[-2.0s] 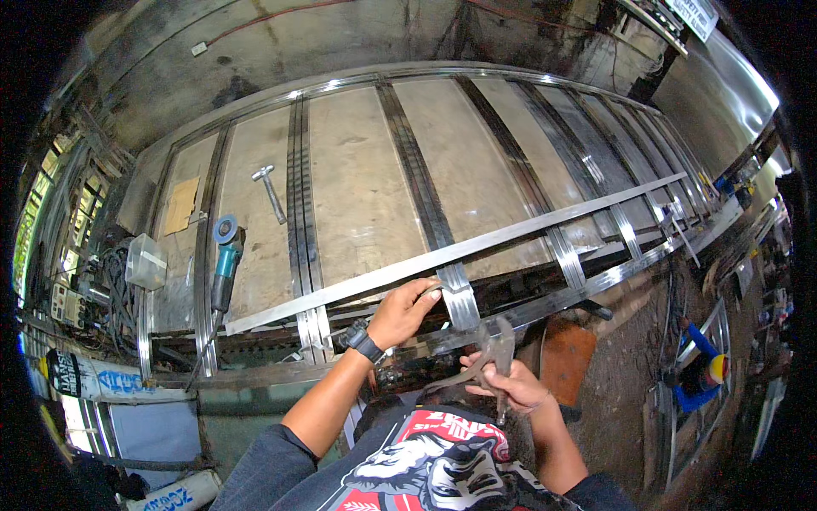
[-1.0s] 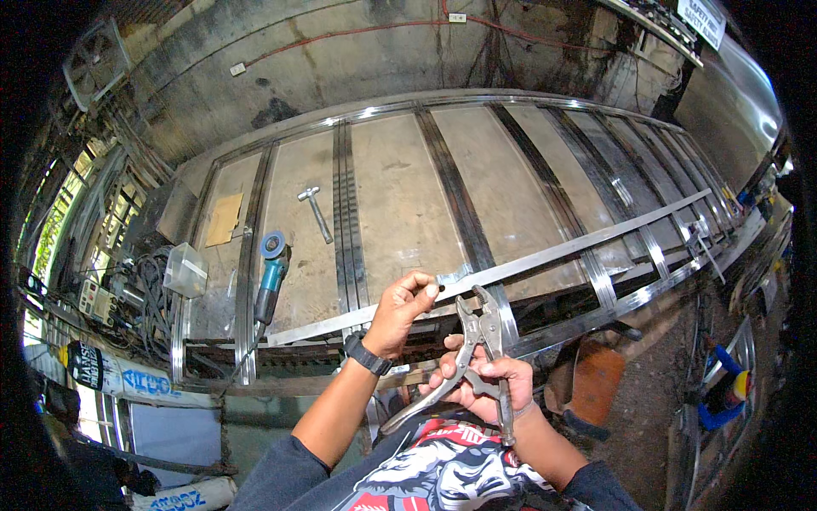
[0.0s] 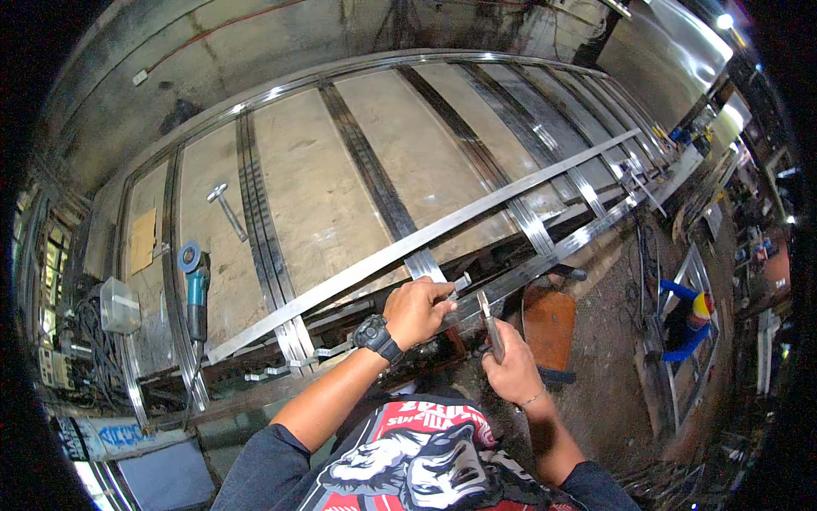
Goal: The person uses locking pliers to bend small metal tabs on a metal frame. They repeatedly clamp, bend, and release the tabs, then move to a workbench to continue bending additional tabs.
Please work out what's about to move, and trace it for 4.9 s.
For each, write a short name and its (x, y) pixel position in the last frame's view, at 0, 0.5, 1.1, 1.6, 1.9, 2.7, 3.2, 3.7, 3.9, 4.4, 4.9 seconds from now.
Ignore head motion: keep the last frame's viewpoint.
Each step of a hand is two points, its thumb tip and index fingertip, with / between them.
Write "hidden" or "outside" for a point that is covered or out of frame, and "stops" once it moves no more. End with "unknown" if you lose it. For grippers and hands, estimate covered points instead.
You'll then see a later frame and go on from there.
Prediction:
locking pliers: (493, 332) (488, 358) (473, 365) (472, 364) (482, 371) (489, 386) (486, 328) (498, 323) (496, 316) (485, 321) (473, 338)
small bent metal strip: (457, 286) (462, 334) (446, 373) (444, 369) (450, 369) (460, 342) (466, 326) (463, 299) (460, 287) (459, 292) (453, 301)
left hand: (453, 305)/(453, 291) (450, 334)/(455, 322) (431, 369)/(446, 352) (431, 368)/(446, 354) (431, 373)/(450, 356) (440, 397)/(461, 371) (444, 324)/(456, 306) (444, 300)/(452, 278) (441, 290)/(447, 269) (444, 293)/(455, 280) (436, 301)/(455, 291)
right hand: (489, 356)/(492, 321) (487, 368)/(485, 332) (476, 359)/(463, 332) (470, 360)/(460, 331) (473, 379)/(465, 340) (473, 397)/(464, 363) (481, 341)/(478, 313) (477, 328)/(476, 308) (473, 322)/(471, 303) (464, 339)/(455, 326) (472, 372)/(442, 360)

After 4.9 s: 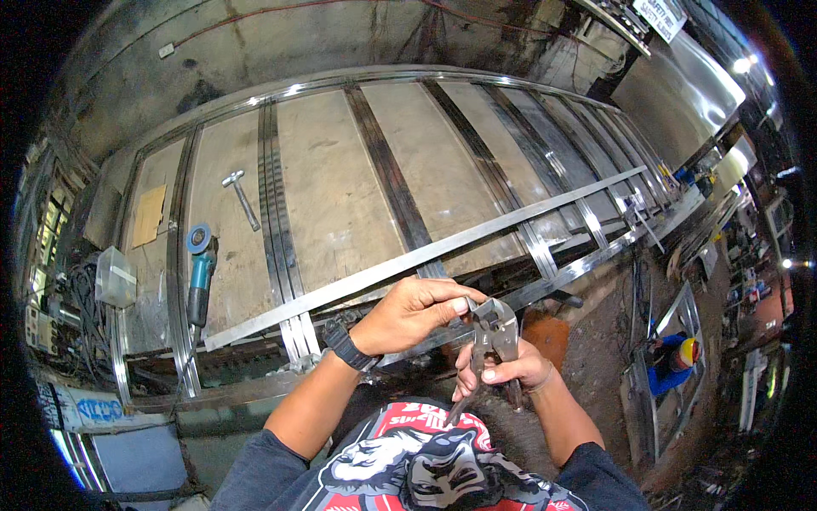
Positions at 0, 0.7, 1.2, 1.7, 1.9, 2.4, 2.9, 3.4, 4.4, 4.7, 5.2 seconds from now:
locking pliers: (493, 345) (492, 356) (498, 372) (504, 369) (505, 368) (505, 360) (494, 333) (486, 327) (530, 284) (524, 286) (506, 323)
small bent metal strip: (480, 308) (486, 331) (492, 359) (496, 358) (497, 355) (501, 348) (466, 263) (445, 232) (470, 270) (451, 276) (450, 254)
left hand: (466, 307)/(481, 300) (468, 325)/(485, 320) (478, 382)/(483, 328) (489, 369)/(481, 341) (491, 366)/(482, 339) (486, 358)/(482, 335) (437, 270)/(445, 242) (440, 241)/(446, 216) (450, 286)/(449, 257) (417, 323)/(414, 295) (414, 303)/(416, 286)
right hand: (490, 377)/(461, 365) (475, 392)/(457, 375) (470, 396)/(465, 380) (474, 392)/(470, 375) (475, 391)/(469, 374) (474, 384)/(471, 367) (483, 333)/(464, 330) (478, 320)/(460, 318) (505, 275)/(509, 256) (504, 271)/(505, 256) (508, 299)/(488, 296)

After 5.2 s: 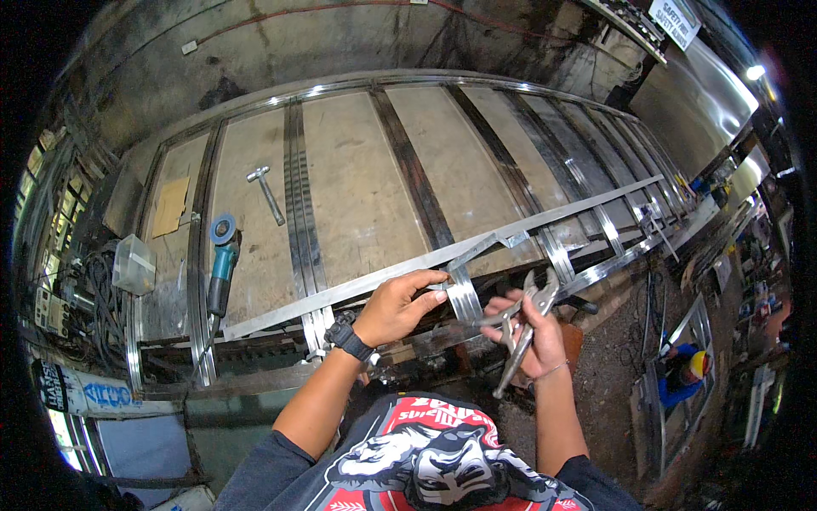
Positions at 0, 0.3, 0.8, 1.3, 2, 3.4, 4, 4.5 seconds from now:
locking pliers: (527, 319) (514, 335) (511, 344) (527, 332) (510, 327) (497, 352) (492, 351) (486, 349)
small bent metal strip: (476, 250) (470, 246) (477, 243) (494, 267) (507, 273) (498, 320) (498, 315) (492, 312)
left hand: (441, 296)/(442, 281) (442, 281)/(451, 274) (449, 282)/(455, 277) (447, 286)/(454, 300) (472, 287)/(479, 301) (477, 313)/(471, 328) (471, 312)/(467, 325) (462, 310)/(459, 322)
right hand: (530, 296)/(510, 293) (516, 318)/(493, 316) (506, 348)/(481, 329) (513, 336)/(497, 317) (496, 344)/(503, 322) (486, 365)/(487, 365) (479, 361)/(485, 364) (477, 357)/(483, 352)

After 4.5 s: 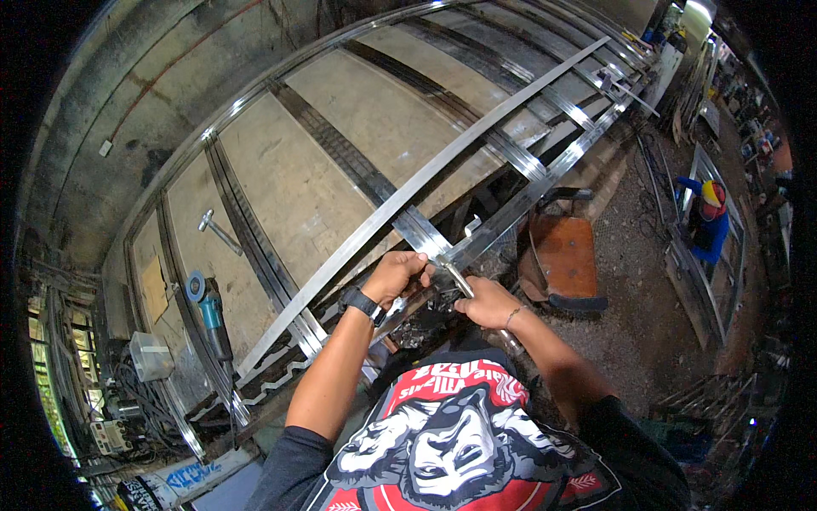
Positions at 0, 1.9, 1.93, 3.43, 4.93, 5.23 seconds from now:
locking pliers: (466, 289) (460, 273) (460, 273) (445, 268) (434, 228) (429, 234)
small bent metal strip: (457, 247) (449, 232) (449, 233) (430, 233) (394, 180) (403, 185)
left hand: (423, 258)/(427, 271) (416, 254)/(425, 265) (416, 254)/(425, 265) (406, 250)/(410, 262) (373, 209)/(386, 224) (379, 214)/(390, 227)
right hand: (458, 301)/(465, 292) (466, 297)/(466, 283) (466, 296)/(466, 282) (462, 290)/(463, 276) (461, 251)/(461, 234) (457, 254)/(456, 233)

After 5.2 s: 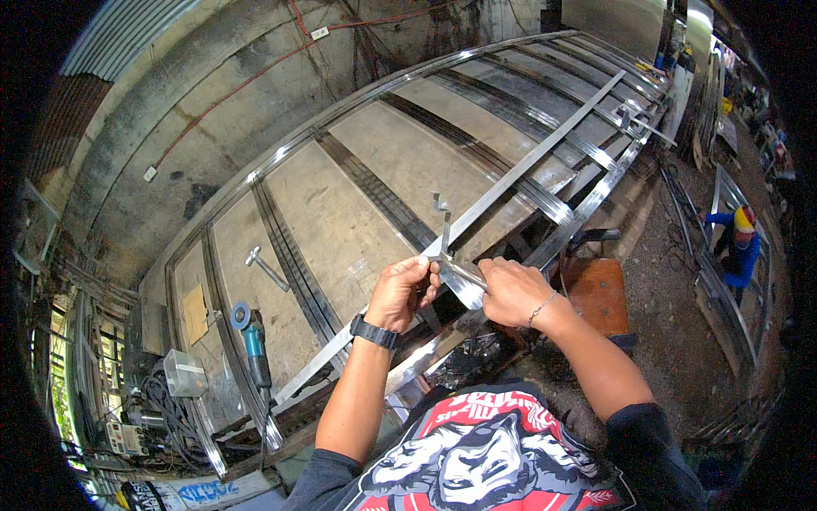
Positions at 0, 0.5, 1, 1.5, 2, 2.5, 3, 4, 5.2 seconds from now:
locking pliers: (468, 276) (470, 273) (470, 274) (469, 274) (467, 262) (474, 263) (501, 274) (481, 246) (461, 231)
small bent metal strip: (446, 233) (451, 236) (453, 237) (453, 238) (444, 227) (412, 227) (374, 207) (396, 209) (416, 224)
left hand: (425, 257)/(434, 270) (431, 261)/(437, 272) (430, 263)/(437, 274) (429, 264)/(437, 274) (426, 253)/(435, 266) (397, 253)/(407, 263) (362, 243)/(378, 251) (380, 244)/(394, 254) (397, 261)/(406, 276)
right hand: (493, 293)/(492, 275) (493, 291)/(491, 268) (497, 295)/(489, 278) (496, 295)/(488, 281) (491, 285)/(490, 250) (491, 283)/(492, 267) (490, 294)/(490, 291) (477, 276)/(461, 240) (484, 261)/(459, 204)

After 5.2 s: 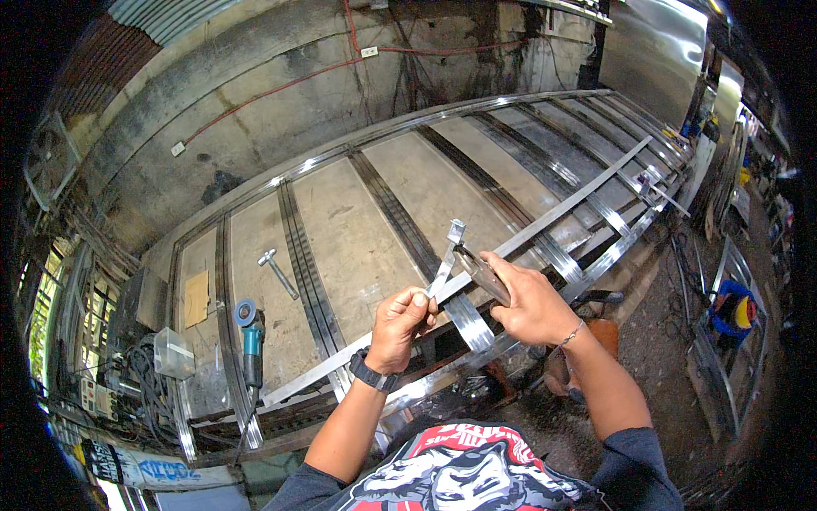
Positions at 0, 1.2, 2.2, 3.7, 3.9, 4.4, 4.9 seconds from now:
locking pliers: (485, 277) (499, 278) (486, 279) (490, 293) (488, 294) (477, 289) (501, 289)
small bent metal strip: (447, 264) (409, 229) (460, 269) (462, 270) (461, 270) (456, 267) (410, 248)
left hand: (423, 295)/(428, 310) (390, 263)/(404, 279) (441, 295)/(454, 307) (438, 304)/(446, 321) (436, 310)/(443, 325) (432, 293)/(439, 312) (383, 279)/(400, 294)
right hand: (501, 308)/(487, 253) (484, 304)/(479, 284) (508, 299)/(488, 243) (501, 312)/(478, 273) (501, 314)/(476, 275) (496, 316)/(487, 270) (482, 295)/(471, 295)

